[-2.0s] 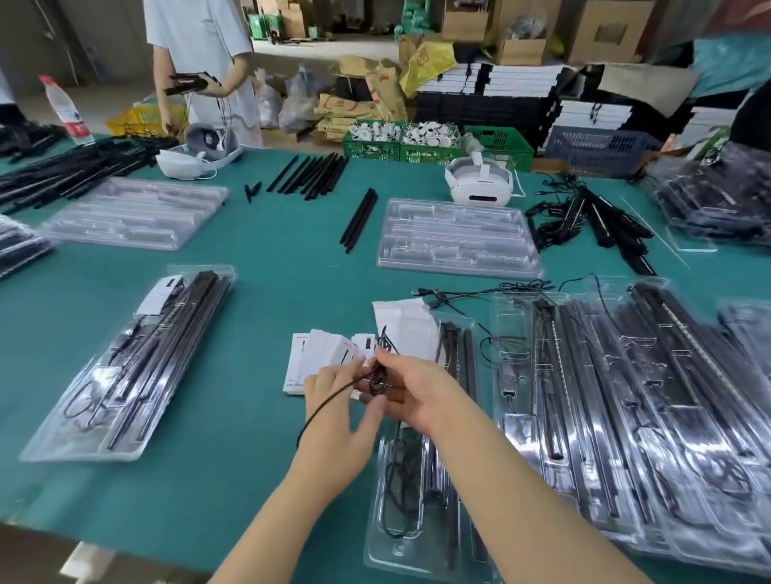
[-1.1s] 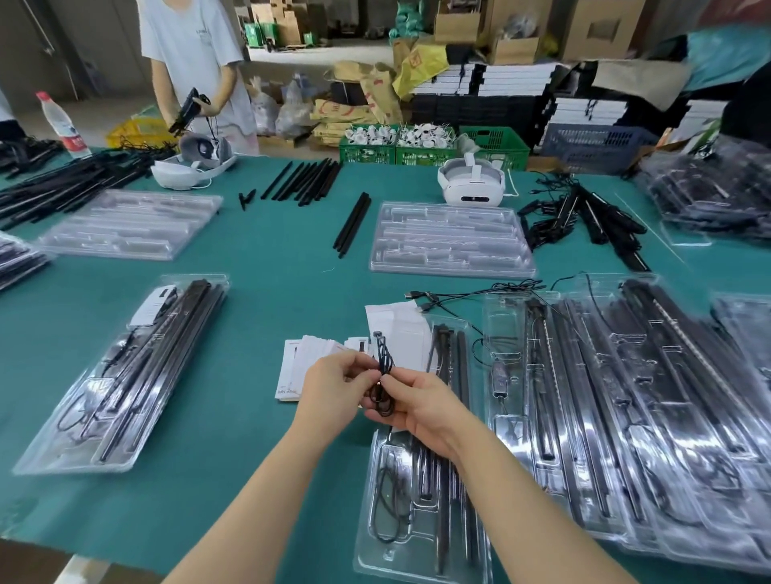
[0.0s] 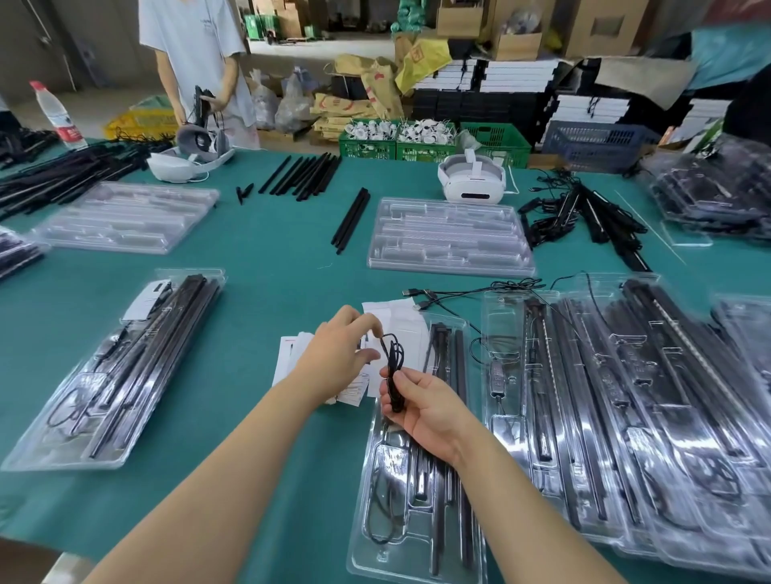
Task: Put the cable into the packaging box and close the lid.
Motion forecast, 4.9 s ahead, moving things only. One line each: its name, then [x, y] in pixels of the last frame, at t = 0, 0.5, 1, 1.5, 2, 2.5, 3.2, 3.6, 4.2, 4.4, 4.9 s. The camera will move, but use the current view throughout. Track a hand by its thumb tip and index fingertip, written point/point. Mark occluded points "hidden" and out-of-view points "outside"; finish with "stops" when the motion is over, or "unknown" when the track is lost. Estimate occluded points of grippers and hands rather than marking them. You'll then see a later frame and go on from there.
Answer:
black bundled cable: [395, 376] [397, 375] [389, 375] [381, 375] [379, 378] [377, 375] [373, 345] [385, 331] [386, 334] [377, 337] [378, 342]
left hand: [377, 351]/[380, 337] [365, 325]/[359, 325] [372, 370]/[388, 358] [368, 383]/[386, 365] [358, 394]/[364, 394] [371, 387]/[371, 396] [368, 352]/[369, 363] [380, 333]/[382, 340] [384, 334]/[383, 346] [375, 334]/[365, 351] [375, 337]/[369, 352]
right hand: [390, 376]/[375, 377] [391, 378]/[379, 377] [386, 374]/[373, 373] [376, 377]/[365, 375] [377, 378]/[369, 375] [374, 378]/[360, 370] [381, 337]/[370, 335] [394, 336]/[380, 330] [392, 344]/[384, 339] [387, 344]/[402, 324] [390, 373]/[417, 333]

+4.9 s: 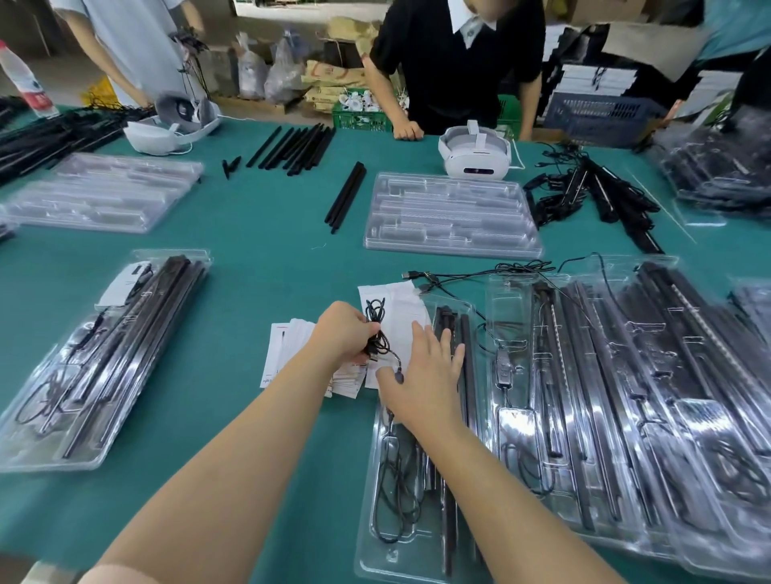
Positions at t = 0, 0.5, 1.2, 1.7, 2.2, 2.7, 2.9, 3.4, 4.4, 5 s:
black bundled cable: [376, 330] [386, 328] [404, 335] stops
left hand: [373, 324]/[366, 339] [387, 326]/[387, 334] [406, 329]/[389, 322] [388, 339]/[395, 331] [385, 349]/[385, 326] [389, 346]/[393, 326] [388, 333]/[395, 324] [390, 339]/[400, 324] [394, 356]/[389, 342] [382, 365]/[399, 340]

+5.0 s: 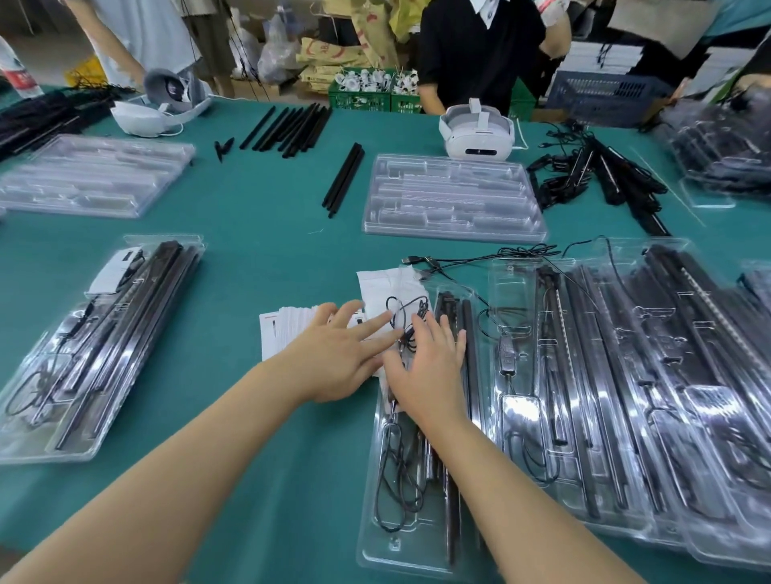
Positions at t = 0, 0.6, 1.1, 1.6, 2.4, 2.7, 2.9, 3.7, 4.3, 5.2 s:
left hand: [382, 353]/[399, 327] [373, 318]/[390, 313] [377, 321]/[390, 302] [374, 317]/[386, 298] [364, 294]/[381, 294] [375, 317]/[381, 298] [382, 322]/[394, 296] [383, 310]/[404, 300] [371, 328]/[359, 303] [373, 290]/[370, 285]

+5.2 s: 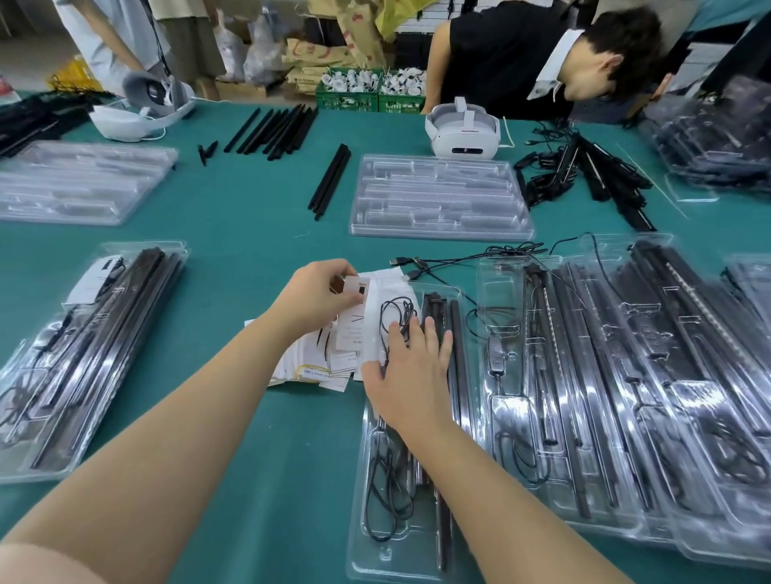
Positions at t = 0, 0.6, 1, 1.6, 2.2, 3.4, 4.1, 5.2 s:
black bundled cable: [395, 324] [395, 324] [395, 324] [395, 324] [395, 324] [395, 324] [395, 324] [342, 291]
clear plastic packaging box with black rods: [414, 430] [414, 430] [414, 430] [414, 430] [414, 430] [414, 430] [414, 430] [398, 392]
small white paper card: [354, 291] [346, 287] [354, 303] [371, 324] [391, 323] [398, 320] [395, 319] [344, 290]
left hand: [359, 293]/[356, 288] [340, 272]/[355, 272] [343, 293]/[345, 265] [368, 307]/[362, 300] [375, 301]/[377, 301] [376, 311]/[379, 305] [396, 288]/[379, 290] [346, 250]/[344, 253]
right hand: [374, 357]/[396, 320] [375, 357]/[399, 320] [378, 355]/[399, 317] [377, 351]/[400, 316] [375, 346]/[401, 317] [371, 356]/[395, 320] [364, 362]/[392, 326] [377, 308]/[451, 248]

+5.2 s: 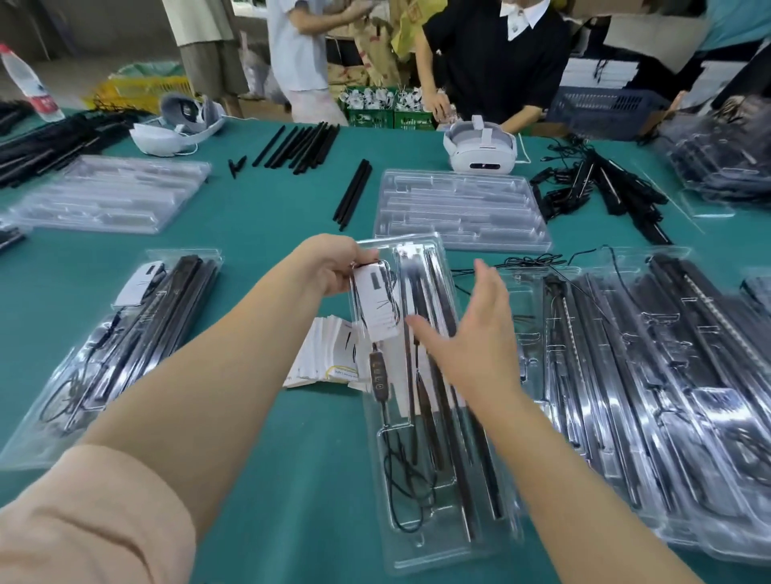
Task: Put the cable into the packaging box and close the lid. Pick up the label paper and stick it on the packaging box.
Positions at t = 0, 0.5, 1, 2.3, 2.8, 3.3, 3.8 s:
black bundled cable: [379, 295] [380, 281] [383, 277] [396, 275] [407, 255] [418, 234] [463, 239]
clear plastic packaging box with black rods: [428, 391] [433, 387] [437, 383] [446, 383] [457, 374] [434, 346] [442, 338]
small white paper card: [375, 296] [375, 285] [380, 281] [394, 276] [431, 235] [421, 240] [470, 246]
left hand: [375, 259]/[373, 262] [378, 242]/[376, 244] [381, 240]/[383, 235] [397, 228]/[404, 235] [436, 262]/[473, 314] [422, 269]/[362, 272] [434, 274]/[376, 244]
right hand: [408, 312]/[477, 258] [425, 350]/[429, 340] [427, 346]/[431, 337] [443, 341]/[441, 340] [444, 304]/[423, 314] [477, 296]/[444, 331] [457, 342]/[452, 343]

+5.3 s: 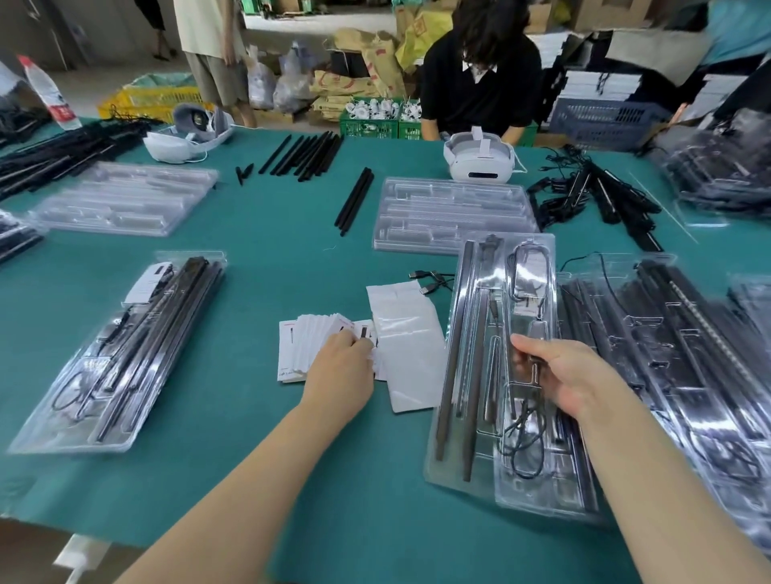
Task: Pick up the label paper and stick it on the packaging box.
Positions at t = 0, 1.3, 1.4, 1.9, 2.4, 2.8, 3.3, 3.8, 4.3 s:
black bundled cable: [528, 275] [462, 311] [453, 309] stops
clear plastic packaging box with black rods: [496, 359] [463, 394] stops
small white paper card: [529, 287] [466, 317] [460, 311] stops
white barcode label sheet: [407, 343] [375, 229] [392, 245] [415, 342] [386, 379] [382, 387] [369, 393] [360, 403] [358, 402]
left hand: [362, 359]/[364, 353] [316, 222]/[338, 214] [327, 232]/[348, 212] [379, 257]/[372, 236] [394, 314]/[397, 284] [389, 339]/[375, 290] [400, 326]/[390, 313] [388, 328]/[385, 323] [383, 327]/[381, 325]
right hand: [507, 343]/[506, 345] [461, 351]/[495, 323] [466, 345]/[493, 315] [480, 284]/[426, 312] [442, 326]/[434, 322] [426, 341]/[424, 328] [407, 334]/[398, 320] [398, 337]/[388, 322] [398, 327]/[387, 327]

